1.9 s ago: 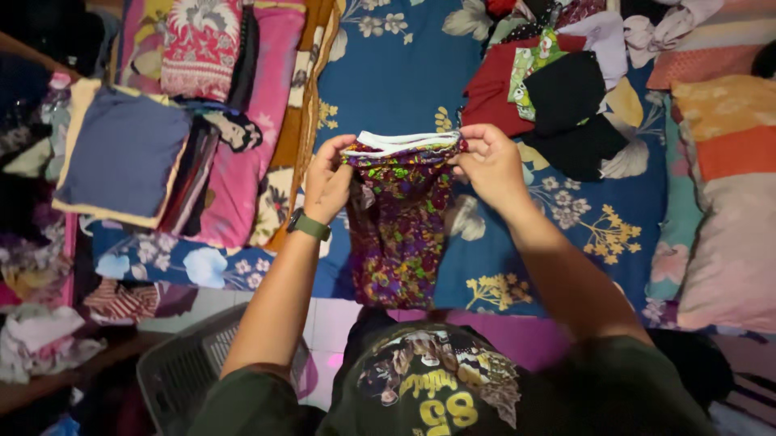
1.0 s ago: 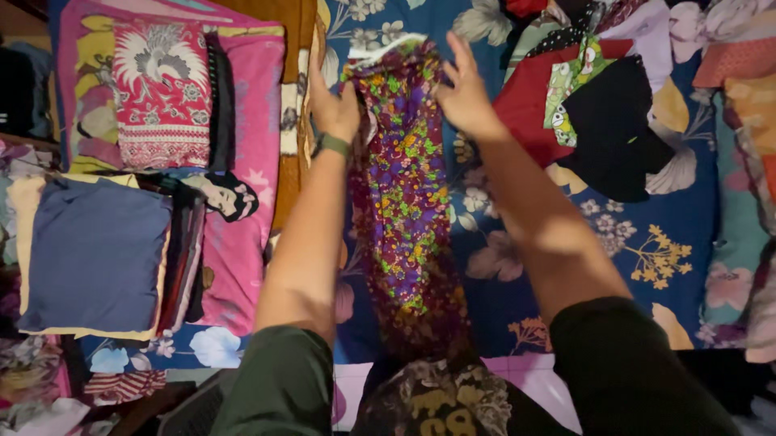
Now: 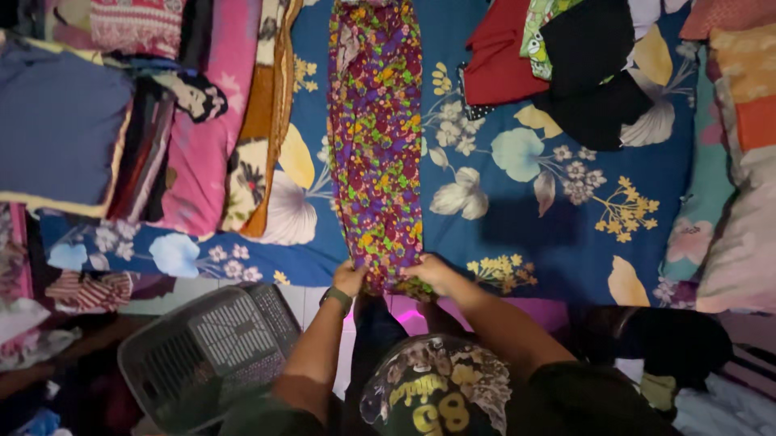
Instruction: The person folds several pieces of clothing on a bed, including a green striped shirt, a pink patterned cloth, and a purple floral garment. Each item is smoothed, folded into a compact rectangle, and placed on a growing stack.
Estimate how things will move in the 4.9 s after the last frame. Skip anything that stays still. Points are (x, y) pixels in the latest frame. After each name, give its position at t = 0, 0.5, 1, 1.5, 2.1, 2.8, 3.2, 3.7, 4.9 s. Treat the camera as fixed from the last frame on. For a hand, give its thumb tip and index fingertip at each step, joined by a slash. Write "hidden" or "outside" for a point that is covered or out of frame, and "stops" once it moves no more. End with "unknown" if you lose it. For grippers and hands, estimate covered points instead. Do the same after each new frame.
purple floral pants: (377, 145) (380, 165) (378, 168) (378, 170) (380, 185) (378, 167) (380, 170) (374, 178) (366, 120)
left hand: (373, 257)/(373, 262) (376, 286)/(377, 291) (357, 289)/(365, 294) (366, 291)/(359, 287) (379, 290)/(378, 290) (369, 292)/(354, 285) (374, 290)/(372, 292) (361, 306)/(355, 291) (338, 204)/(344, 203)
right hand: (399, 271)/(399, 268) (420, 278)/(415, 277) (419, 288)/(417, 298) (417, 304)/(418, 307) (414, 316)/(411, 316) (407, 295)/(414, 287) (403, 294)/(404, 292) (409, 307)/(410, 299) (414, 194)/(406, 192)

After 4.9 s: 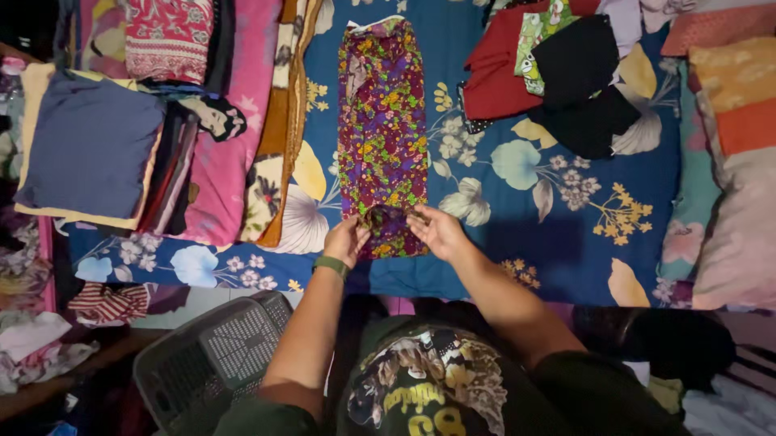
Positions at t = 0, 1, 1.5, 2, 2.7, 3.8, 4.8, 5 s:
purple floral pants: (383, 140) (388, 137) (391, 138) (388, 143) (388, 145) (392, 157) (397, 173) (393, 157)
left hand: (354, 218)/(359, 217) (369, 262)/(368, 224) (365, 245)/(370, 235) (364, 260)/(369, 248) (379, 218)/(364, 192) (367, 267)/(374, 234) (366, 287)/(377, 270) (360, 247)/(364, 250)
right hand: (426, 209)/(418, 208) (410, 264)/(404, 228) (416, 241)/(410, 228) (423, 253)/(417, 248) (411, 206)/(425, 177) (417, 259)/(407, 236) (436, 272)/(424, 269) (434, 244)/(429, 243)

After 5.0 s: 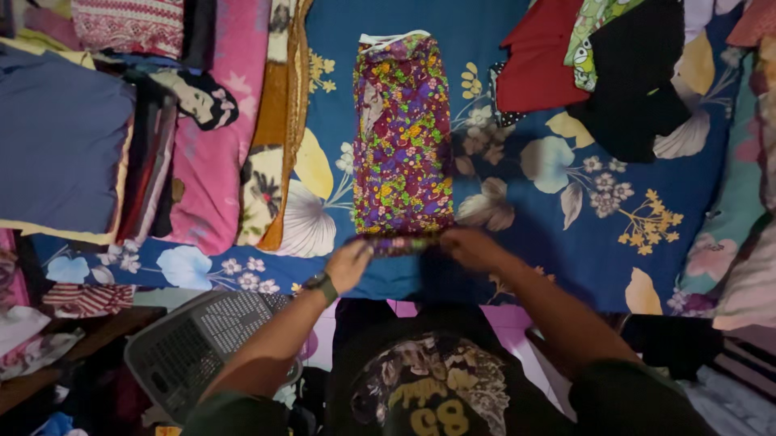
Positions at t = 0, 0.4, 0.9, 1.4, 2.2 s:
purple floral pants: (403, 145) (399, 133) stops
left hand: (366, 252)/(370, 252) (360, 166)/(355, 172) (391, 196)/(389, 165) (369, 189)/(345, 160) (382, 230)/(371, 185)
right hand: (451, 250)/(444, 247) (431, 161)/(435, 161) (400, 190)/(406, 158) (427, 183)/(448, 153) (413, 227)/(422, 184)

